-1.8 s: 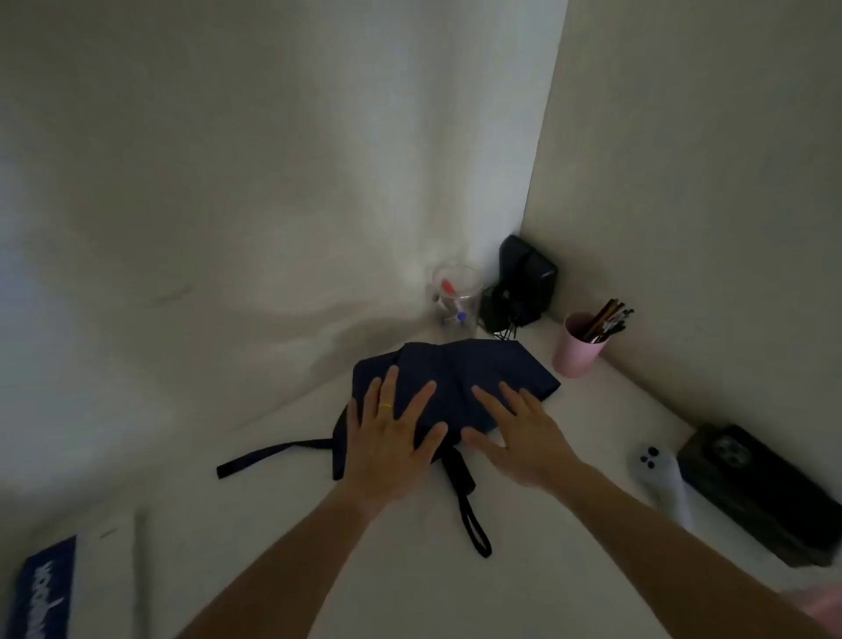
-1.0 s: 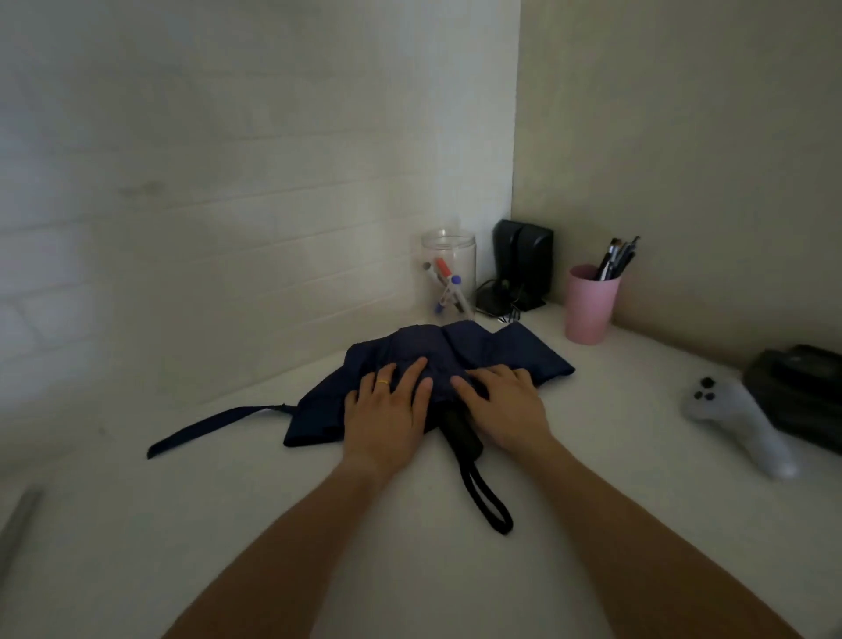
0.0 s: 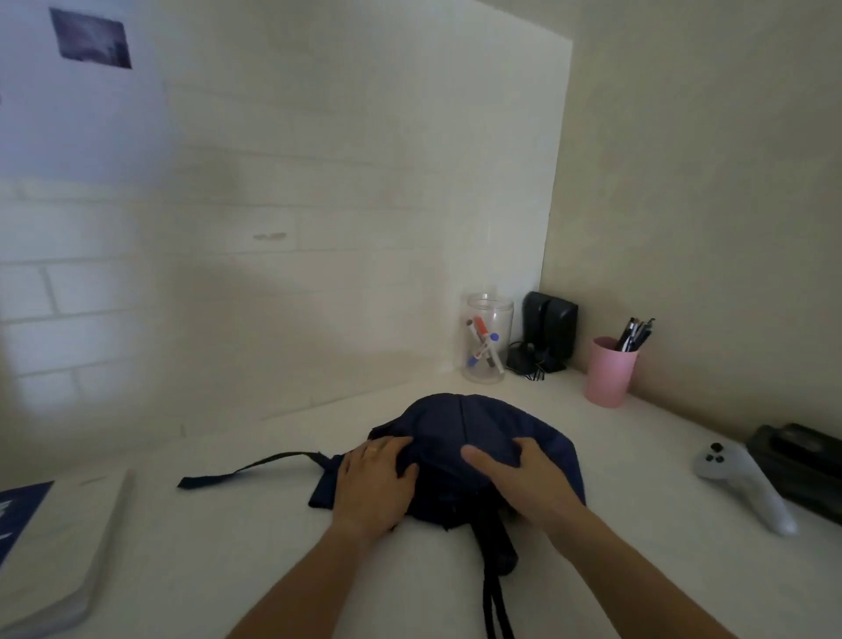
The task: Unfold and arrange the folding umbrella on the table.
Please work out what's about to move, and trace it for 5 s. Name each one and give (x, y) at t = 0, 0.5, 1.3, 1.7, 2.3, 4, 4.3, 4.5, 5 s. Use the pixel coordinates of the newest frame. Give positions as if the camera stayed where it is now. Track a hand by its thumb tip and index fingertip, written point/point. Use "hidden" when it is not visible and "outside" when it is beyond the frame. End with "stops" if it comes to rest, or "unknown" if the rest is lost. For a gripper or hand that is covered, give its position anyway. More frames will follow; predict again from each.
navy blue folding umbrella: (458, 451) (437, 372) (429, 361) (442, 356) (481, 348) (442, 365) (455, 382) (436, 396) (438, 463)
left hand: (414, 462)/(409, 436) (433, 398)/(396, 358) (410, 344)/(408, 354) (416, 347)/(418, 363) (342, 290)/(354, 316) unknown
right hand: (460, 450)/(511, 439) (445, 412)/(467, 387) (602, 398)/(592, 406) (594, 398)/(549, 386) (500, 444)/(520, 404) (545, 348)/(575, 279) (592, 343)/(569, 315) (521, 365)/(524, 358) (483, 517)/(489, 505)

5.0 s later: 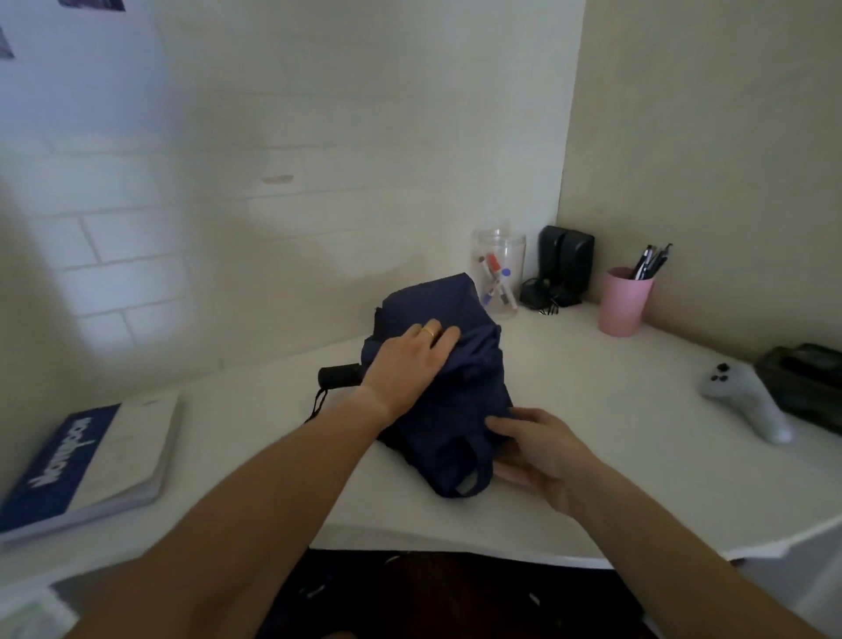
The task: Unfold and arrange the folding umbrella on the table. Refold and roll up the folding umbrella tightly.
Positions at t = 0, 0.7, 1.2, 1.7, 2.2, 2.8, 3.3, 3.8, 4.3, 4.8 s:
navy blue folding umbrella: (441, 379) (435, 376) (429, 383) (428, 378) (430, 397) (429, 393) stops
left hand: (431, 357)/(446, 325) (435, 450)/(447, 423) (459, 450)/(466, 447) (455, 429)/(456, 431) (382, 484)/(412, 479) (405, 491)/(395, 448) (394, 428)/(385, 420) (365, 360)/(334, 347) (374, 408)/(351, 381) (398, 428)/(400, 399)
right hand: (480, 423)/(488, 415) (443, 457)/(460, 447) (477, 480)/(478, 459) (467, 400)/(458, 405) (494, 569)/(468, 554) (471, 464)/(474, 457) (459, 413)/(465, 398) (463, 411)/(461, 401) (472, 410)/(490, 406) (465, 412)/(464, 386)

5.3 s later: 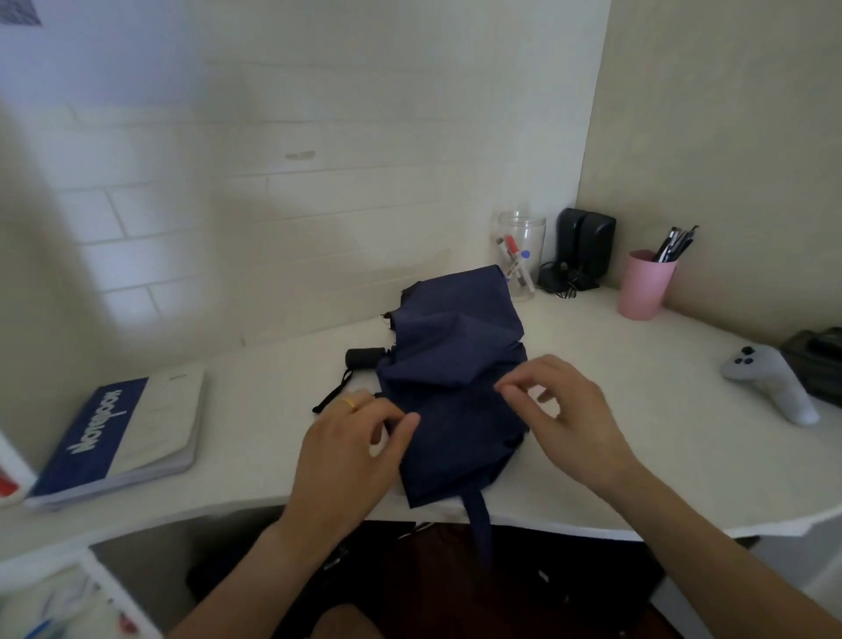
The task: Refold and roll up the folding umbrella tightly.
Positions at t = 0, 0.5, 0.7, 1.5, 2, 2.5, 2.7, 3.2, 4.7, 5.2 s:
navy blue folding umbrella: (454, 382) (454, 375) (453, 376) (450, 379) (452, 379) (456, 390) (460, 403) (459, 394) (438, 390) (443, 405)
left hand: (419, 415)/(406, 429) (435, 447)/(445, 415) (418, 477)/(419, 411) (423, 337)/(429, 335) (415, 434)/(424, 432) (394, 374)/(396, 364) (394, 431)/(396, 422) (419, 417)/(382, 383) (400, 491)/(419, 469) (407, 543)/(410, 472)
right hand: (509, 388)/(499, 391) (473, 440)/(454, 401) (485, 470)/(465, 416) (491, 386)/(476, 332) (505, 343)/(529, 324) (512, 396)/(508, 376) (507, 429)/(506, 407) (484, 435)/(496, 415) (470, 472)/(451, 437) (466, 545)/(447, 478)

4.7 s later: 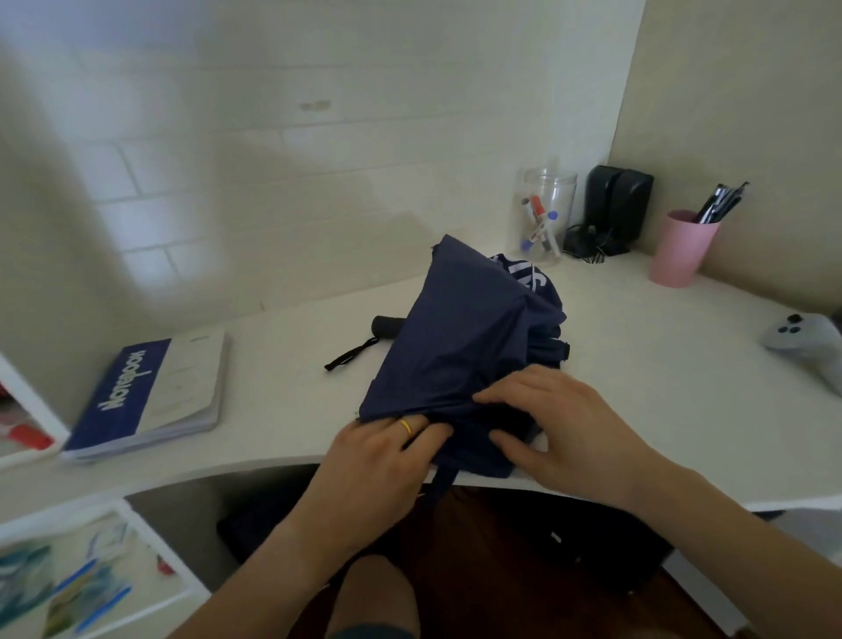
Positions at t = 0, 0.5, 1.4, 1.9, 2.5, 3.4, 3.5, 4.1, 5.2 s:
navy blue folding umbrella: (463, 353) (468, 368) (479, 330) (474, 336) (474, 323) (472, 320) (471, 319) (470, 321) (470, 344)
left hand: (424, 453)/(443, 432) (430, 503)/(433, 435) (405, 346)/(422, 336) (390, 363)/(412, 343) (373, 351)/(387, 340) (417, 393)/(433, 380) (409, 392)/(434, 375) (389, 390)/(415, 384) (443, 422)/(446, 398)
right hand: (496, 437)/(476, 401) (490, 507)/(471, 441) (509, 378)/(511, 369) (496, 416)/(496, 389) (521, 399)/(533, 382) (503, 402)/(511, 387) (511, 396)/(515, 384) (523, 411)/(513, 395) (516, 332)/(503, 275)

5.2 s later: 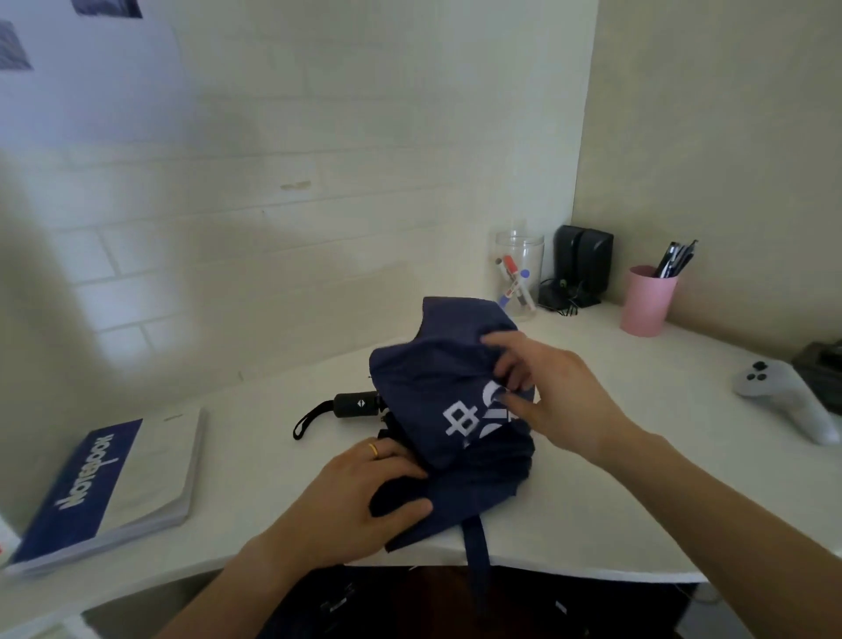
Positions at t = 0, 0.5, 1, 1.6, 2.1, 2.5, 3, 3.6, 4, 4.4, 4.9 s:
navy blue folding umbrella: (454, 415) (442, 419) (445, 428) (445, 422) (447, 427) (454, 441) stops
left hand: (431, 502)/(433, 473) (398, 444)/(399, 430) (410, 436)/(412, 418) (375, 406)/(371, 422) (375, 408)/(382, 399) (363, 502)/(385, 512) (435, 465)/(405, 445) (403, 459)/(386, 460) (406, 475)/(386, 471) (409, 461)/(393, 464) (395, 517)/(425, 459)
right hand: (498, 400)/(481, 344) (475, 460)/(501, 421) (504, 443)/(498, 420) (511, 398)/(520, 400) (517, 400)/(517, 387) (543, 459)/(506, 461) (489, 483)/(511, 465) (506, 458)/(504, 424) (520, 471)/(513, 452) (485, 483)/(503, 459) (522, 479)/(503, 490)

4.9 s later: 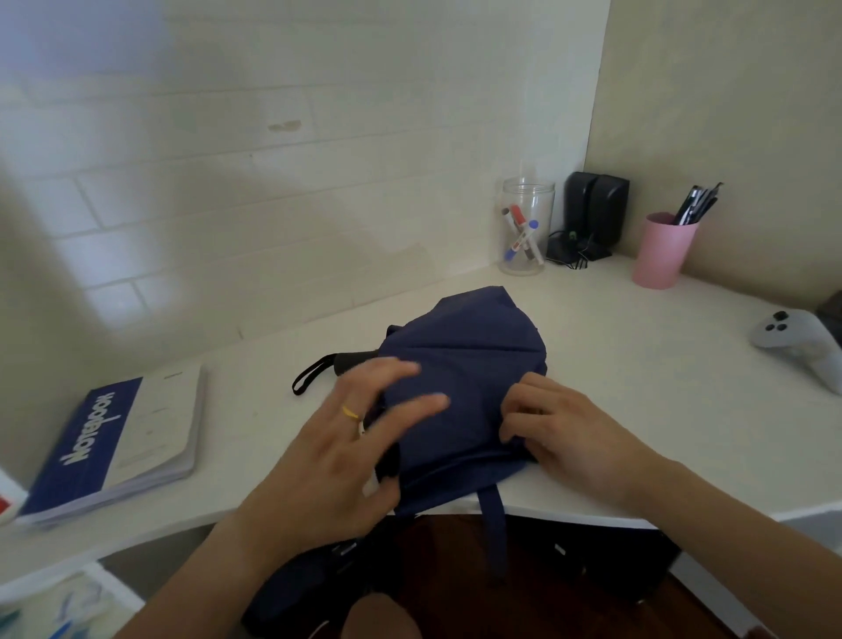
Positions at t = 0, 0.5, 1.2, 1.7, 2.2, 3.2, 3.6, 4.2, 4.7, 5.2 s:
navy blue folding umbrella: (460, 393) (458, 391) (465, 403) (462, 409) (455, 405) (448, 400) (449, 398) (446, 404) (447, 404) (458, 404)
left hand: (400, 470)/(431, 413) (429, 497)/(440, 461) (440, 520)/(432, 470) (423, 488)/(425, 470) (417, 429)/(415, 446) (371, 437)/(384, 427) (399, 428)/(404, 421) (388, 455)/(399, 445) (391, 473)/(398, 446) (419, 450)/(435, 423)
right hand: (530, 433)/(510, 443) (502, 484)/(479, 450) (500, 483)/(477, 470) (487, 393)/(487, 353) (522, 385)/(489, 367) (513, 435)/(478, 410) (480, 438)/(475, 421) (490, 460)/(485, 459) (510, 458)/(501, 465) (492, 352)/(526, 331)

